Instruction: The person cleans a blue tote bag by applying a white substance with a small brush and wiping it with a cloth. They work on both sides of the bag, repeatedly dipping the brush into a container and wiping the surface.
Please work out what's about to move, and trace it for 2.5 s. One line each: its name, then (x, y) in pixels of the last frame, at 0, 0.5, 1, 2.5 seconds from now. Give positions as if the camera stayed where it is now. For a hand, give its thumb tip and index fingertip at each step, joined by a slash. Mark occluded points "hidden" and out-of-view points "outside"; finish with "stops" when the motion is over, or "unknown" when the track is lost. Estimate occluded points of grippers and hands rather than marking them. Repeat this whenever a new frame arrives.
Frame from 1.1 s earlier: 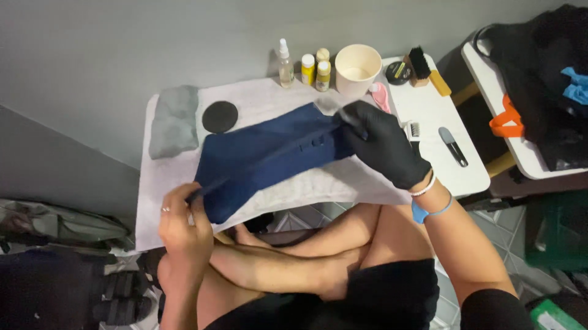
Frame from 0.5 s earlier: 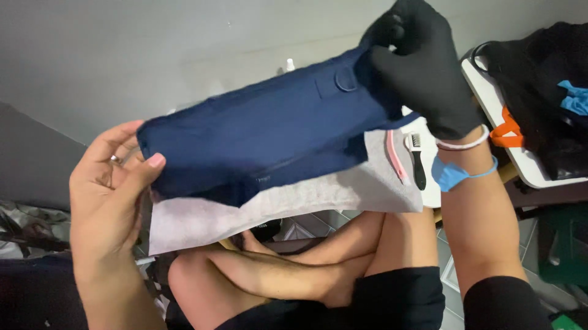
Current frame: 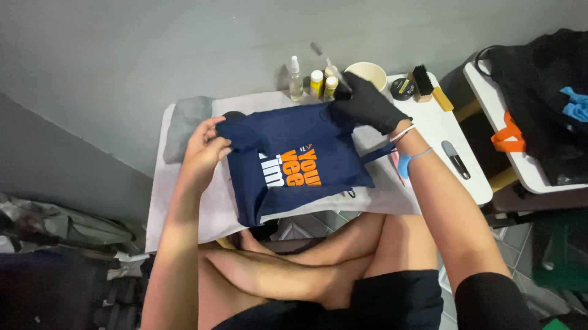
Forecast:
small toothbrush-style cleaning brush: (331, 68) (321, 104) (310, 159) (267, 170)
left hand: (229, 142)/(222, 120) (226, 150)/(227, 149) (255, 207)/(245, 191) (266, 150)/(266, 136)
right hand: (333, 105)/(338, 86) (322, 138)/(339, 131) (319, 171)/(330, 161) (263, 196)/(272, 176)

